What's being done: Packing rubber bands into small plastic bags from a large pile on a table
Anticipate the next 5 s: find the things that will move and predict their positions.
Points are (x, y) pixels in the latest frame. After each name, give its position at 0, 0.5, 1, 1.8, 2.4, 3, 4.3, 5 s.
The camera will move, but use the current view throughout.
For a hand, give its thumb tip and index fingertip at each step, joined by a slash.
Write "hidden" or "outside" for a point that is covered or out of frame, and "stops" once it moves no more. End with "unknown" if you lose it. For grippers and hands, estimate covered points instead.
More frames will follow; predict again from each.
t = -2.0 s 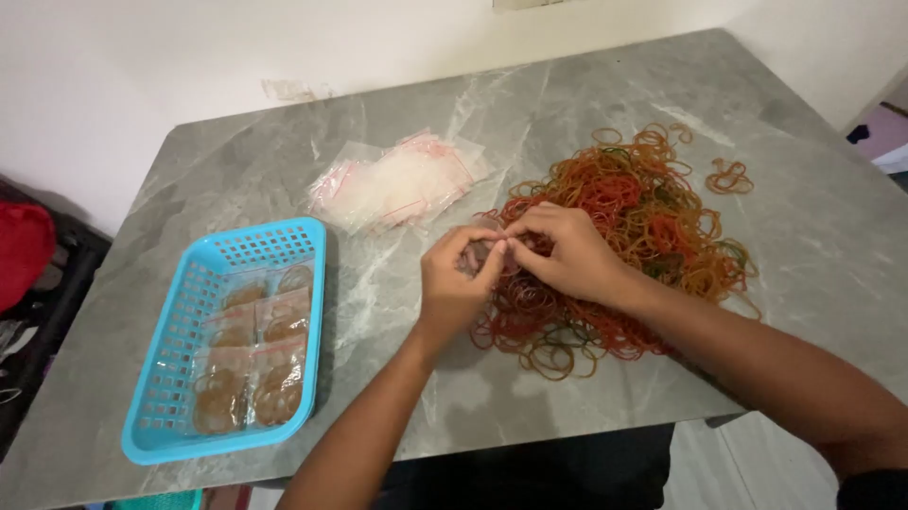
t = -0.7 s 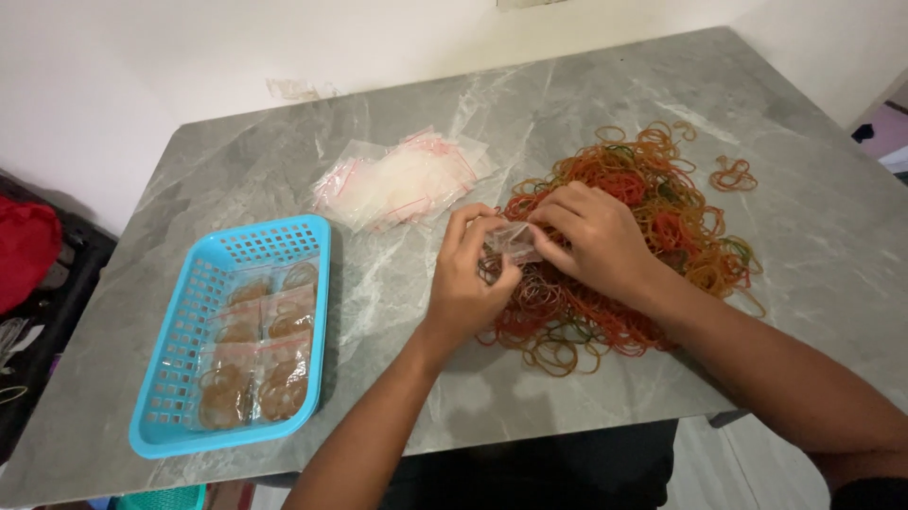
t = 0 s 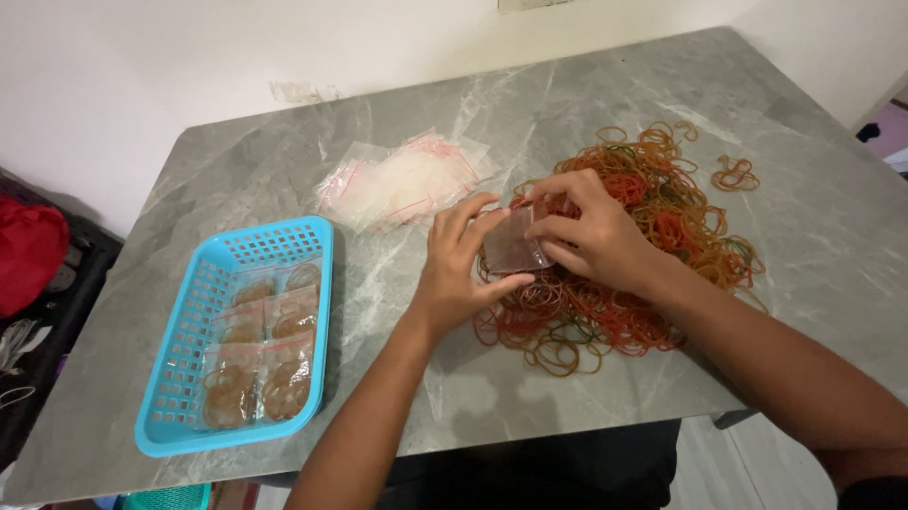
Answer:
small clear zip bag: (514, 244) (509, 257) (510, 260) (502, 250) (499, 250) (496, 255) (501, 261) (503, 255)
left hand: (535, 278)/(510, 212) (550, 286)/(525, 215) (548, 280)/(524, 221) (536, 271)/(509, 216) (530, 263)/(511, 218) (525, 263)/(516, 222) (529, 272)/(519, 222) (532, 267)/(523, 220)
right hand: (537, 233)/(535, 235) (525, 243)/(517, 246) (526, 247)/(521, 234) (525, 231)/(529, 226) (520, 259)/(516, 254) (516, 257)/(503, 256) (515, 269)/(494, 246) (518, 265)/(497, 233)

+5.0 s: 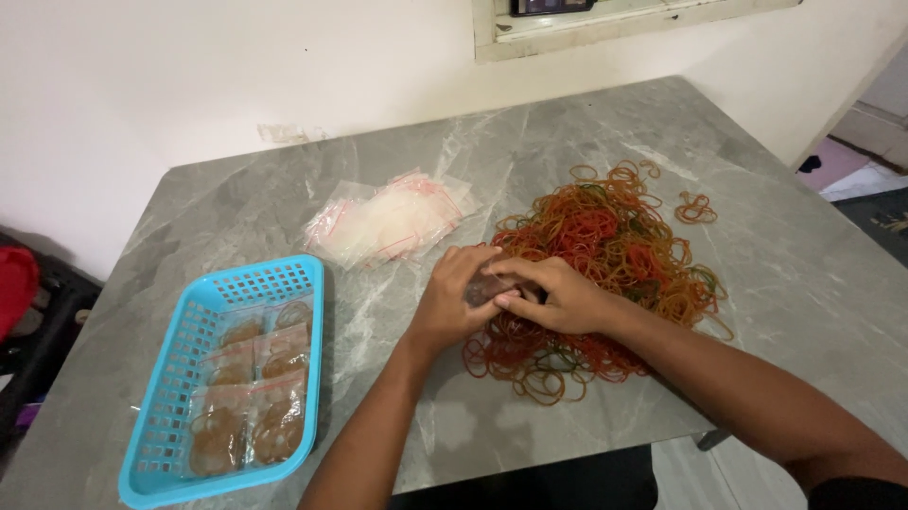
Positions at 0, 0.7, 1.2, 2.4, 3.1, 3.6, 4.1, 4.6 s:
left hand: (514, 298)/(504, 254) (511, 296)/(506, 248) (510, 294)/(502, 244) (507, 299)/(497, 242) (499, 291)/(489, 250) (498, 298)/(508, 272) (512, 325)/(508, 286) (508, 326)/(501, 264)
right hand: (501, 297)/(481, 267) (501, 294)/(482, 264) (500, 292)/(479, 263) (497, 294)/(488, 292) (515, 265)/(509, 267) (511, 294)/(513, 298) (508, 297)/(508, 302) (504, 306)/(492, 308)

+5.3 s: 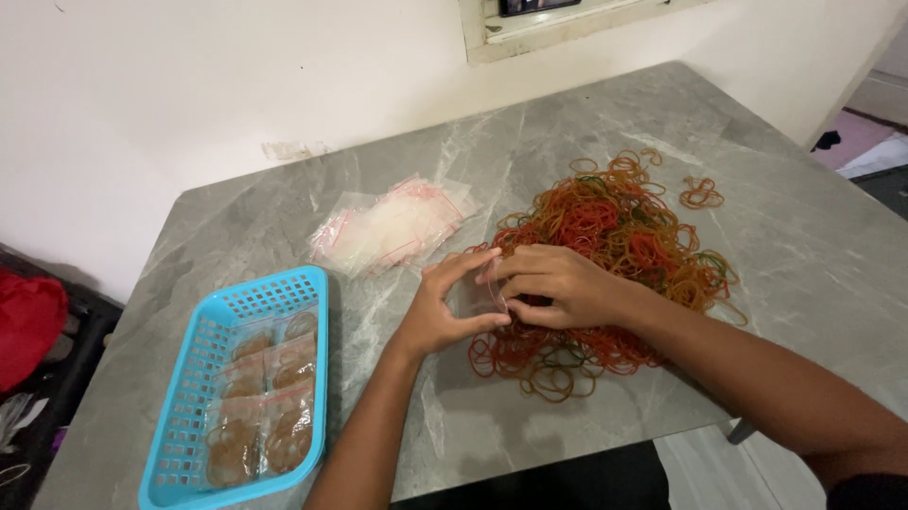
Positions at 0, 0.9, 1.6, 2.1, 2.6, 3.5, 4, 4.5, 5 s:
small clear zip bag: (478, 289) (466, 271) (465, 269) (474, 270) (485, 279) (468, 265) (436, 263) (443, 263) (444, 264)
amber rubber band: hidden hidden (514, 280) (512, 253) (503, 264) hidden hidden hidden hidden
left hand: (511, 326)/(501, 250) (491, 294)/(464, 232) (493, 290)/(461, 231) (503, 293)/(473, 234) (513, 301)/(490, 241) (496, 280)/(460, 227) (464, 257)/(427, 217) (473, 263)/(435, 219) (474, 264)/(438, 220)
right hand: (501, 302)/(504, 305) (520, 293)/(522, 290) (524, 268)/(526, 272) (527, 245)/(527, 249) (518, 255)/(516, 258) (517, 245)/(514, 257) (503, 301)/(505, 286) (490, 320)/(499, 303) (495, 313)/(503, 297)

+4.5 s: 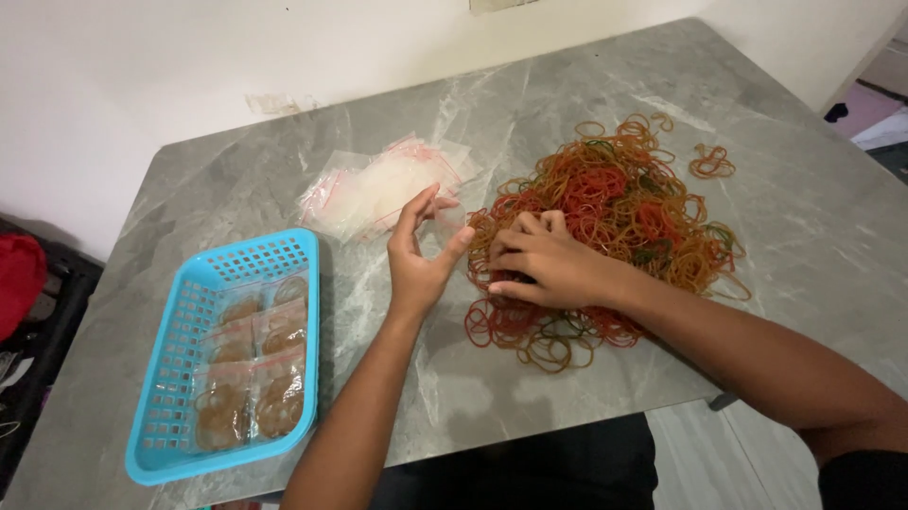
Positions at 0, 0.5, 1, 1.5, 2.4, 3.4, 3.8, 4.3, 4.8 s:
small clear zip bag: (444, 231) (445, 231) (448, 232) (450, 233) (470, 235) (488, 244) (458, 229) (463, 232) (467, 233)
amber rubber band: hidden hidden hidden (496, 279) (518, 211) (500, 231) hidden hidden hidden
left hand: (476, 231)/(437, 183) (477, 233)/(440, 184) (480, 235)/(442, 185) (482, 238)/(444, 188) (502, 259)/(463, 196) (521, 263)/(485, 203) (492, 239)/(449, 192) (494, 242)/(454, 192) (497, 245)/(455, 193)
right hand: (491, 291)/(501, 274) (496, 284)/(505, 267) (497, 271)/(508, 268) (502, 276)/(513, 273) (532, 196)/(529, 199) (514, 212)/(514, 215) (520, 248)/(524, 251) (539, 263)/(537, 264) (530, 226)/(528, 226)

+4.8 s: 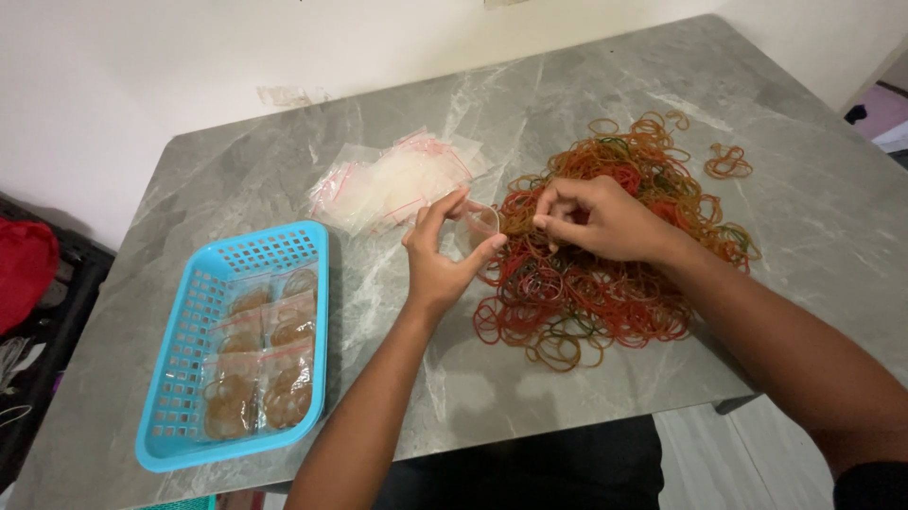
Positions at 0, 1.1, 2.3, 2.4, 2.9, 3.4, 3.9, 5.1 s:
small clear zip bag: (477, 229) (491, 237) (498, 241) (496, 240) (466, 222) (473, 226) (477, 228) (492, 235)
amber rubber band: (535, 235) (521, 219) (506, 230) (503, 231) hidden hidden hidden hidden
left hand: (507, 242)/(466, 189) (519, 251)/(494, 203) (523, 258)/(491, 198) (524, 258)/(488, 198) (498, 229)/(459, 182) (502, 235)/(463, 187) (507, 242)/(468, 188) (520, 257)/(483, 195)
right hand: (541, 224)/(539, 224) (541, 206)/(535, 210) (528, 226)/(521, 224) (525, 227)/(522, 226) (538, 203)/(541, 213) (554, 234)/(556, 224) (547, 210)/(547, 206) (547, 201)/(539, 195)

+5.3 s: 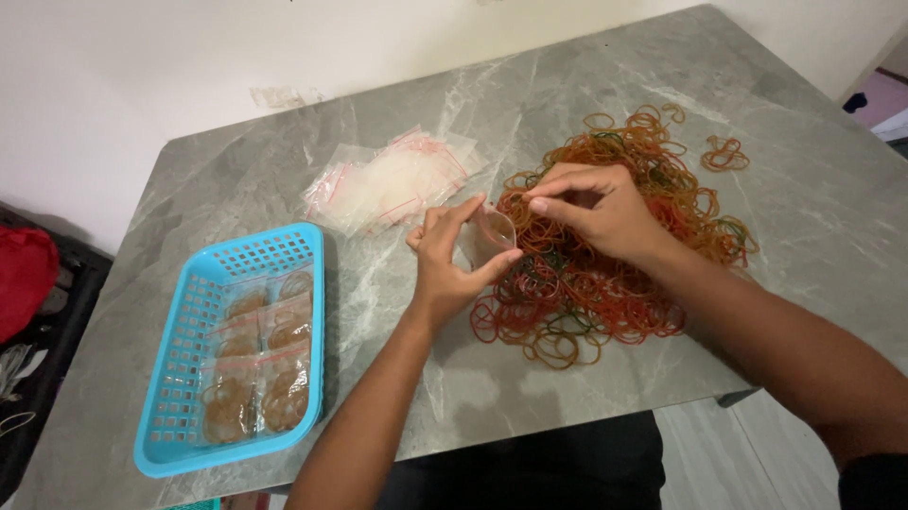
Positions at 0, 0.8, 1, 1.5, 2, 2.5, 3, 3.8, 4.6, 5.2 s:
amber rubber band: (512, 211) (492, 224) hidden hidden hidden hidden hidden hidden hidden hidden
amber rubber band: hidden hidden hidden (535, 222) (526, 210) (517, 216) (511, 224) hidden hidden hidden
amber rubber band: hidden hidden hidden hidden hidden hidden hidden (530, 238) (524, 218) (511, 232)
right hand: (530, 204)/(523, 195) (524, 212)/(520, 207) (534, 235)/(540, 226) (544, 217)/(555, 217) (549, 196)/(543, 203) (535, 203)/(531, 208) (529, 210)/(525, 214) (540, 233)/(549, 230) (540, 207)/(541, 209) (529, 226)/(523, 235)

